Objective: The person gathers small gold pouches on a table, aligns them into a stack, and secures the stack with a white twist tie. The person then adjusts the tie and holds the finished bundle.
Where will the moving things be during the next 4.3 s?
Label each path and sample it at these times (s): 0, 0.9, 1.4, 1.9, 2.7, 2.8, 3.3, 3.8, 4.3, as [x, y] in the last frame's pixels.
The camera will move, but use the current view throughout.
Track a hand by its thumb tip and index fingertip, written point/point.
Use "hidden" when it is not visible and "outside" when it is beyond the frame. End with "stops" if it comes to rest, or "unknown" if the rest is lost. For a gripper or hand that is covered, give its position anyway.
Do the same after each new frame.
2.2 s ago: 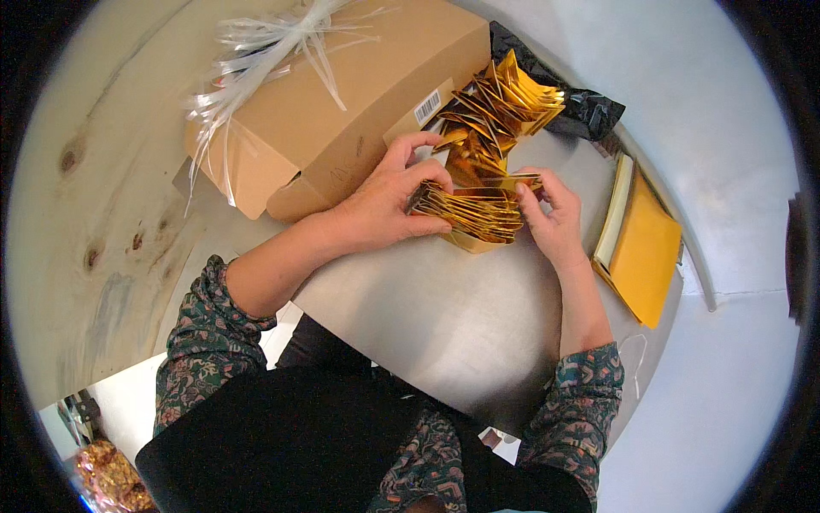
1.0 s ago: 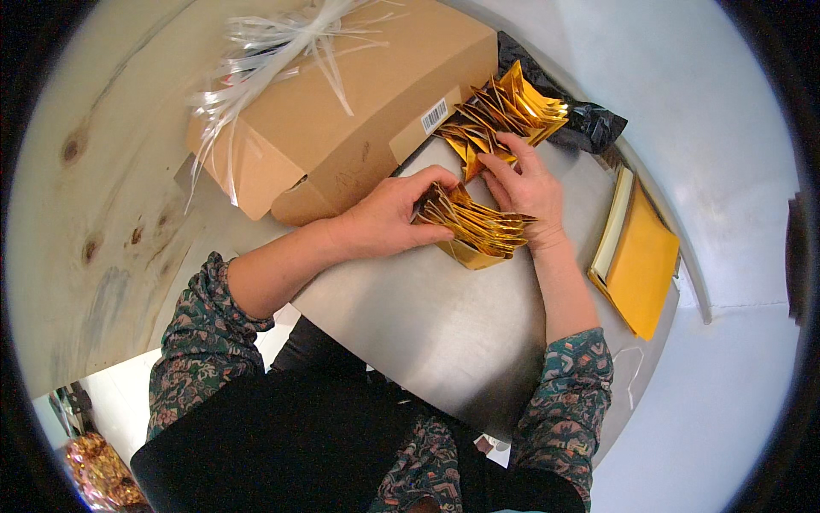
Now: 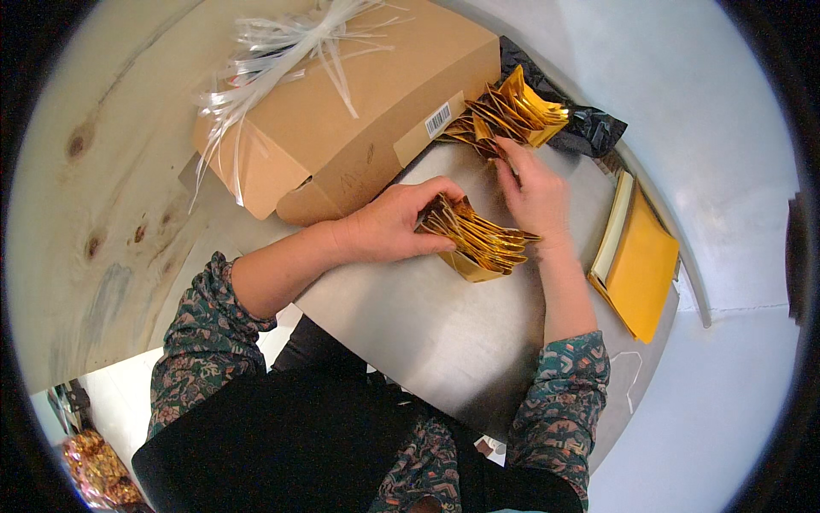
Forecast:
small bunch of gold pouches: [477, 136] [489, 186] [493, 191] [493, 188] [490, 184] [491, 186] [496, 201] hidden hidden
right hand: [497, 166]/[502, 144] [506, 206]/[504, 209] [513, 208]/[509, 202] [517, 204]/[518, 196] [512, 202]/[511, 189] [516, 200]/[512, 180] [492, 223]/[477, 208] [499, 167]/[515, 135] [531, 146]/[535, 132]

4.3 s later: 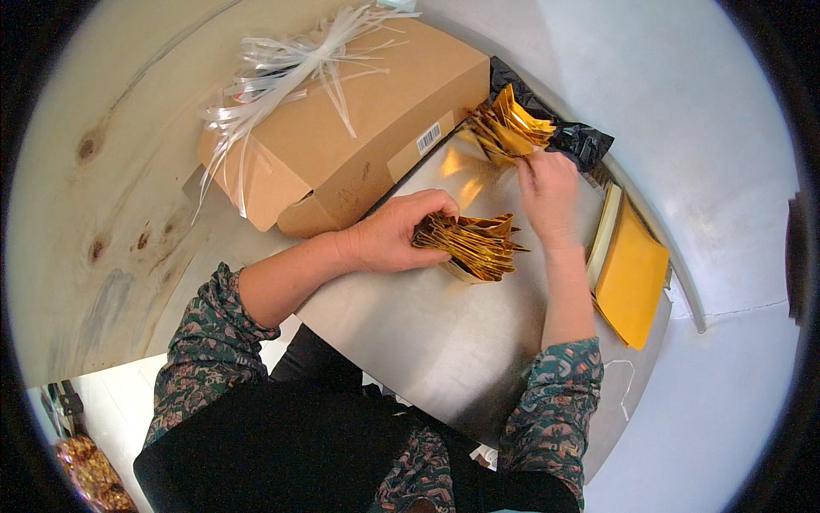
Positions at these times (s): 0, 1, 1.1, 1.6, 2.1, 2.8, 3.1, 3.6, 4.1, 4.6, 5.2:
stack of folded gold pouches: [471, 244] [468, 254] [469, 253] [465, 234] [465, 228] [468, 237] [468, 240] [466, 239] [457, 240] [458, 237] [461, 245]
small bunch of gold pouches: [497, 139] [472, 201] [471, 201] [464, 198] hidden hidden hidden hidden hidden hidden hidden
left hand: [445, 257]/[452, 222] [442, 262]/[460, 223] [443, 261]/[460, 222] [446, 255]/[460, 207] [474, 234]/[449, 167] [485, 209]/[466, 176] [482, 207]/[464, 189] [468, 183]/[460, 176] [456, 160]/[441, 172] [456, 162]/[442, 177] [462, 171]/[447, 183]
right hand: [521, 163]/[525, 150] [495, 212]/[489, 209] [493, 212]/[487, 208] [475, 275]/[475, 220] [476, 256]/[482, 215] [466, 232]/[487, 212] [485, 219]/[492, 212] [498, 221]/[497, 215] [442, 258]/[484, 208] [522, 185]/[545, 162] [516, 155]/[541, 138]

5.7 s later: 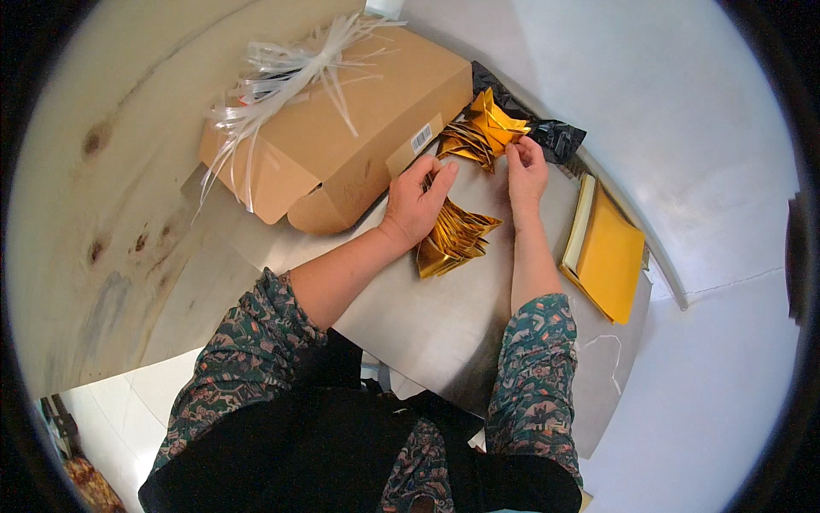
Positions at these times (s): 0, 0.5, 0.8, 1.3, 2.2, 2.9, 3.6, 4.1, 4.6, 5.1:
stack of folded gold pouches: [454, 236] [453, 235] [451, 234] [450, 235] [459, 223] [461, 216] [460, 220] [459, 229] [455, 247] [498, 220]
small bunch of gold pouches: [468, 144] [468, 144] [466, 140] [498, 152] [478, 181] [476, 181] hidden hidden hidden hidden
left hand: [453, 170]/[438, 182] [451, 167]/[440, 182] [452, 167]/[439, 183] [454, 170]/[439, 180] [460, 174]/[439, 165] [464, 179]/[432, 158] [455, 173]/[435, 166] [455, 187]/[436, 183] [462, 200]/[433, 197] [481, 220]/[437, 174]
right hand: [507, 145]/[516, 139] [482, 171]/[493, 139] [485, 163]/[487, 142] [509, 169]/[516, 155] [494, 198]/[492, 181] [490, 209]/[488, 184] [477, 235]/[498, 197] [443, 254]/[492, 214] [439, 275]/[469, 245] [488, 248]/[509, 232]

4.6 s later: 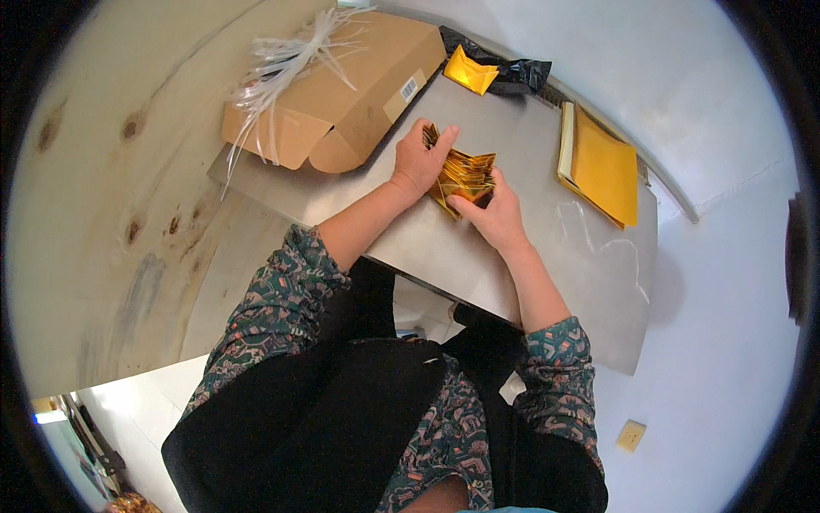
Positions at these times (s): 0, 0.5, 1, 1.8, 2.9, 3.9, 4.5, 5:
stack of folded gold pouches: [461, 174] [492, 142] [488, 161] [467, 342] [471, 358] [473, 364] [478, 367] [511, 349]
left hand: [458, 132]/[434, 138] [476, 140]/[433, 119] [497, 146]/[509, 142] [494, 355]/[506, 326] [496, 375]/[509, 338] [491, 387]/[500, 363] [491, 378]/[501, 363] [499, 320]/[518, 341]
right hand: [452, 199]/[474, 172] [489, 166]/[504, 152] [490, 200]/[518, 166] [477, 333]/[490, 262] [477, 344]/[475, 298] [477, 331]/[471, 313] [548, 341]/[490, 325] [624, 355]/[539, 317]

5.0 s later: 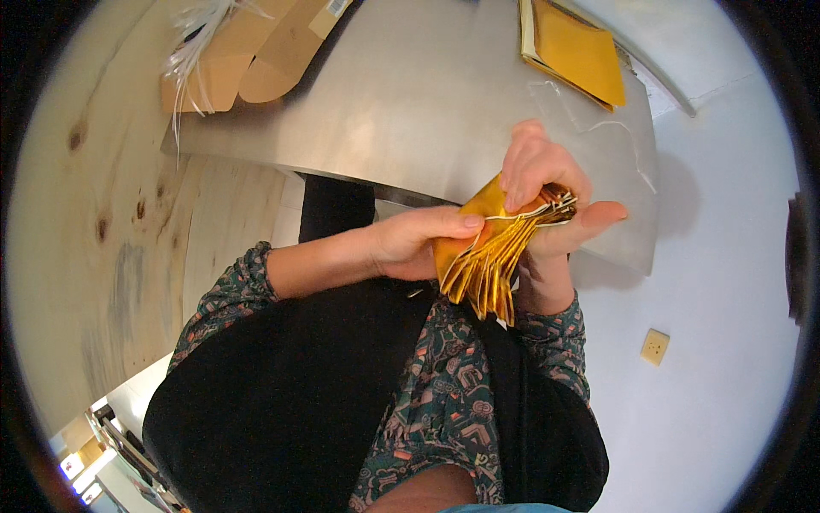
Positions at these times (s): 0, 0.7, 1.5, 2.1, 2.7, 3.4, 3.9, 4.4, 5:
stack of folded gold pouches: [495, 244] [516, 126] [527, 94] [516, 98] [484, 132] [476, 117] [484, 104] [494, 106] [497, 118]
white twist tie: [597, 124] [597, 124] [597, 124] [597, 124] [597, 124] [597, 124] [552, 135] [537, 147] [541, 152]
left hand: [473, 210]/[506, 237] [457, 137]/[493, 84] [532, 161]/[494, 18] [523, 142]/[482, 30] [471, 154]/[482, 105] [452, 108]/[466, 102] [441, 73]/[480, 95] [456, 78]/[492, 100] [471, 93]/[496, 114]
right hand: [638, 236]/[519, 198] [506, 159]/[551, 78] [563, 134]/[585, 85] [522, 123]/[564, 85] [489, 150]/[515, 105] [575, 126]/[584, 112] [539, 137]/[537, 141] [535, 161]/[525, 169] [544, 165]/[533, 173]

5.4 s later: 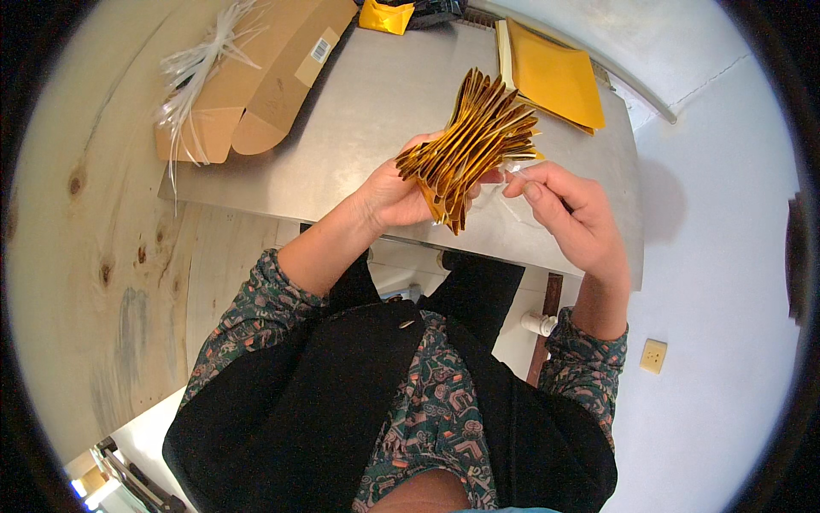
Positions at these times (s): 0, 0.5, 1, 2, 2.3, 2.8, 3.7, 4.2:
stack of folded gold pouches: [469, 145] [476, 145] [498, 264] [469, 227] [454, 194] [457, 152] [444, 136] [446, 146]
white twist tie: [512, 174] [513, 173] [500, 227] [473, 220] [436, 193] [460, 150] [459, 132] [456, 149]
left hand: [438, 128]/[486, 143] [439, 129]/[478, 144] [495, 253]/[507, 241] [462, 207]/[477, 193] [421, 166]/[470, 181] [413, 143]/[464, 160] [401, 133]/[431, 108] [412, 143]/[432, 118]
right hand: [529, 189]/[516, 194] [528, 188]/[517, 190] [517, 193]/[533, 184] [471, 186]/[479, 183] [459, 123]/[432, 132] [470, 120]/[455, 125] [480, 127]/[445, 135] [509, 172]/[484, 156]

